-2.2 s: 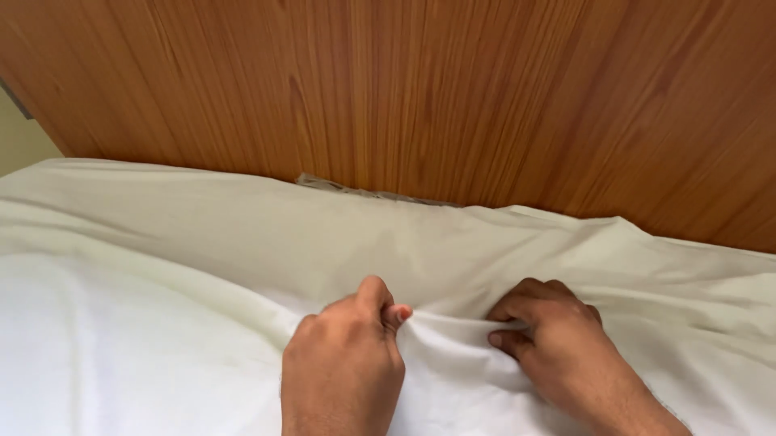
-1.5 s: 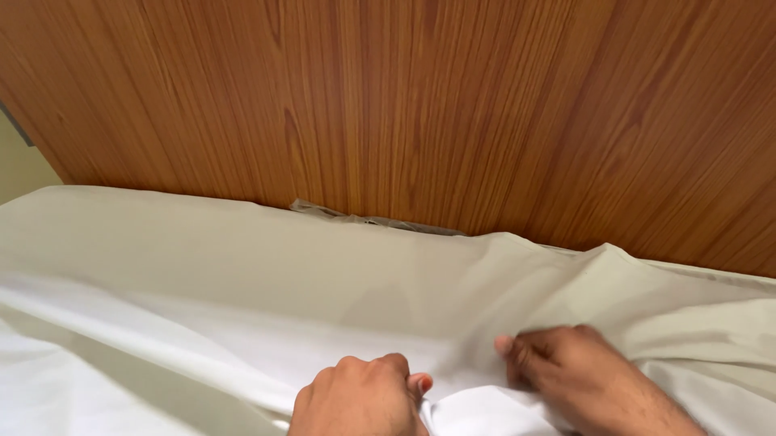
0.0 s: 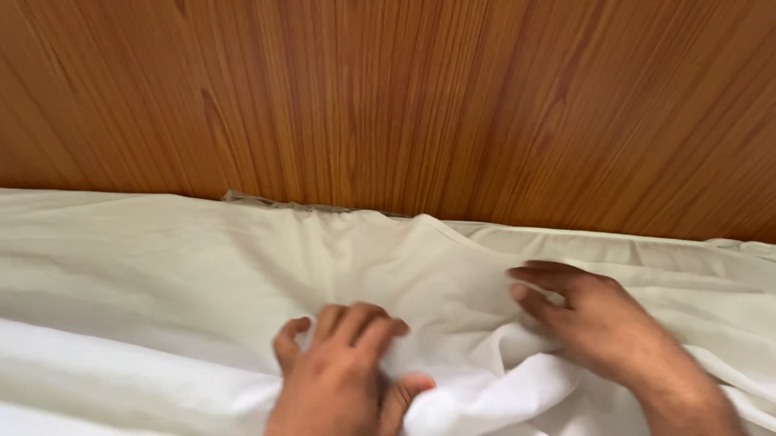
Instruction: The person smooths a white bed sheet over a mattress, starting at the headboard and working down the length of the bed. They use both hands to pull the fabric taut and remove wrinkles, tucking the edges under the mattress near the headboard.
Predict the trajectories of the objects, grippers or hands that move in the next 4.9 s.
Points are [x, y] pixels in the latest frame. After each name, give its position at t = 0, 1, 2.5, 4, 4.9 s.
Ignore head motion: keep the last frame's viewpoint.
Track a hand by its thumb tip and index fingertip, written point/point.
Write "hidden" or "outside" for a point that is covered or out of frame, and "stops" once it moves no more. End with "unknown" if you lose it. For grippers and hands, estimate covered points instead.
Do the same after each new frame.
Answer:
white bed sheet: [406, 303] [366, 321] [205, 351] [152, 345] [158, 354]
left hand: [408, 372]/[391, 343] [437, 375]/[418, 377] [153, 419]/[132, 407] outside [84, 342]/[63, 365]
right hand: [505, 298]/[511, 292] [513, 297]/[525, 263] [441, 299]/[451, 260] [300, 361]/[309, 357] [302, 346]/[322, 291]

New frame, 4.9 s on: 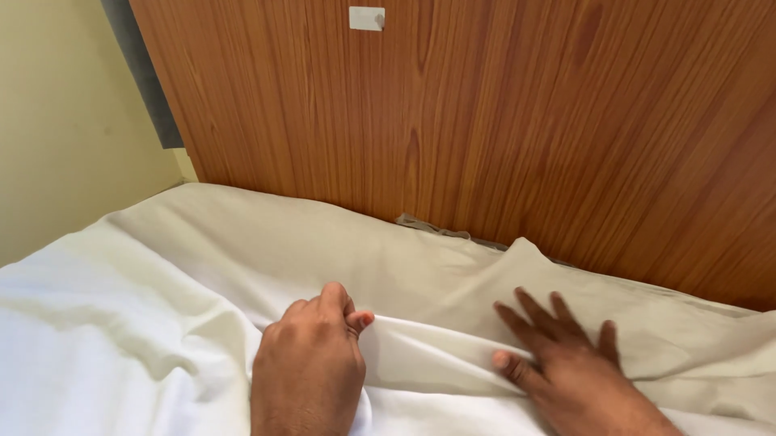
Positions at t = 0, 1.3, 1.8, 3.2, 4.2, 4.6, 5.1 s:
white bed sheet: [388, 333] [415, 330] [426, 346] [289, 383] [264, 394] stops
left hand: [365, 307]/[343, 321] [389, 370]/[386, 372] [405, 368]/[392, 343] [168, 342]/[155, 358] [198, 381]/[180, 368] [200, 367]/[178, 362] [152, 332]/[139, 350]
right hand: [498, 359]/[505, 313] [548, 353]/[566, 315] [512, 365]/[512, 314] [458, 383]/[449, 331] [471, 387]/[472, 334] [470, 393]/[469, 340] [471, 393]/[465, 340]

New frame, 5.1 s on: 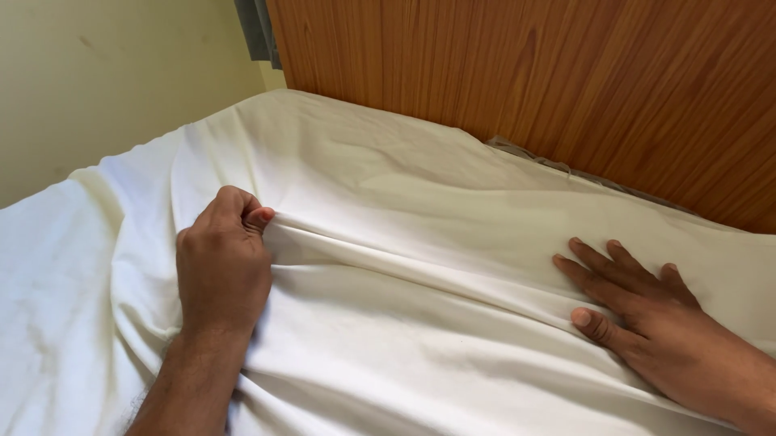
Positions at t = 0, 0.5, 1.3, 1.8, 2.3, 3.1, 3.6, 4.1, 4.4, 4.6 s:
white bed sheet: [364, 279] [367, 277] [400, 248] [471, 250] [509, 259] [644, 353] [675, 414] [468, 324] [437, 315] [431, 310]
left hand: [264, 203]/[252, 218] [261, 214]/[260, 232] [356, 242]/[331, 243] [465, 293]/[402, 250] [509, 340]/[471, 270] [681, 384]/[617, 282] [678, 340]/[614, 261] [314, 281]/[307, 225] [317, 282]/[306, 230] [319, 283]/[311, 233]
right hand: [574, 320]/[567, 270] [574, 316]/[566, 271] [575, 324]/[567, 271] [600, 343]/[620, 275] [668, 419]/[682, 343] outside [709, 361]/[750, 316] [683, 359]/[735, 313] [674, 359]/[726, 317] [675, 358]/[729, 319]

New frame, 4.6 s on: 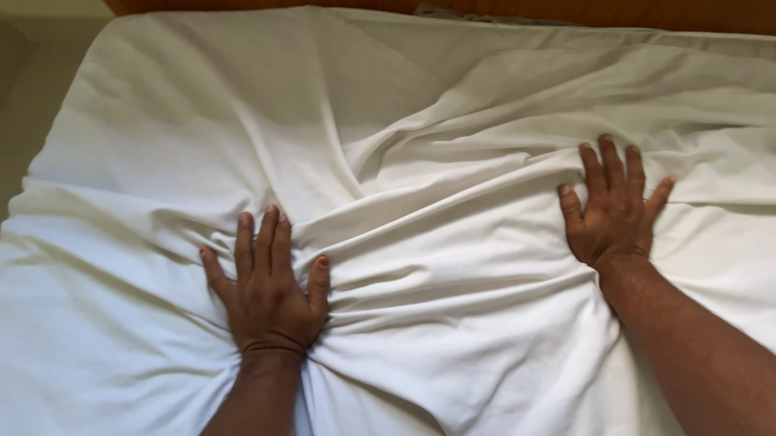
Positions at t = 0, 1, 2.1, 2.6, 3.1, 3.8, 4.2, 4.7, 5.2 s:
white bed sheet: [412, 230] [389, 203] [329, 201] [350, 178] [413, 177] [271, 174] [284, 152] [305, 138] [282, 131]
left hand: [322, 257]/[283, 218] [318, 277]/[280, 236] [76, 293]/[15, 260] unknown
right hand: [564, 188]/[587, 148] [498, 199]/[518, 160] [362, 249]/[395, 195] [368, 234]/[400, 194] [282, 196]/[318, 139] [264, 194]/[296, 146] [291, 199]/[320, 153] [307, 215]/[338, 168] [291, 201]/[319, 157]

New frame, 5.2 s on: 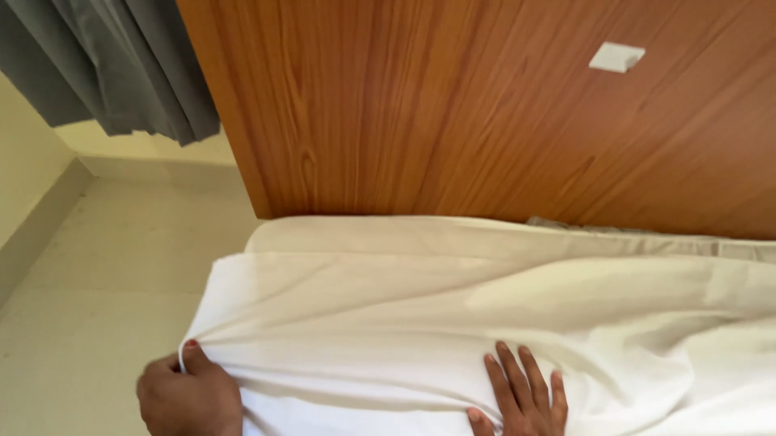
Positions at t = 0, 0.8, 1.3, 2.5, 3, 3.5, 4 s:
white bed sheet: [467, 339] [464, 402] [461, 402] [545, 430] [493, 428] outside outside
left hand: [192, 344]/[183, 363] [292, 371]/[244, 332] [297, 375]/[253, 337] [294, 370]/[240, 333] [280, 360]/[228, 326] [293, 359]/[242, 325] [306, 325]/[299, 277]
right hand: [471, 404]/[492, 358] [479, 402]/[495, 356] [486, 411]/[503, 364] [417, 390]/[455, 348] [404, 373]/[439, 333] [413, 376]/[447, 342] outside/[418, 390]

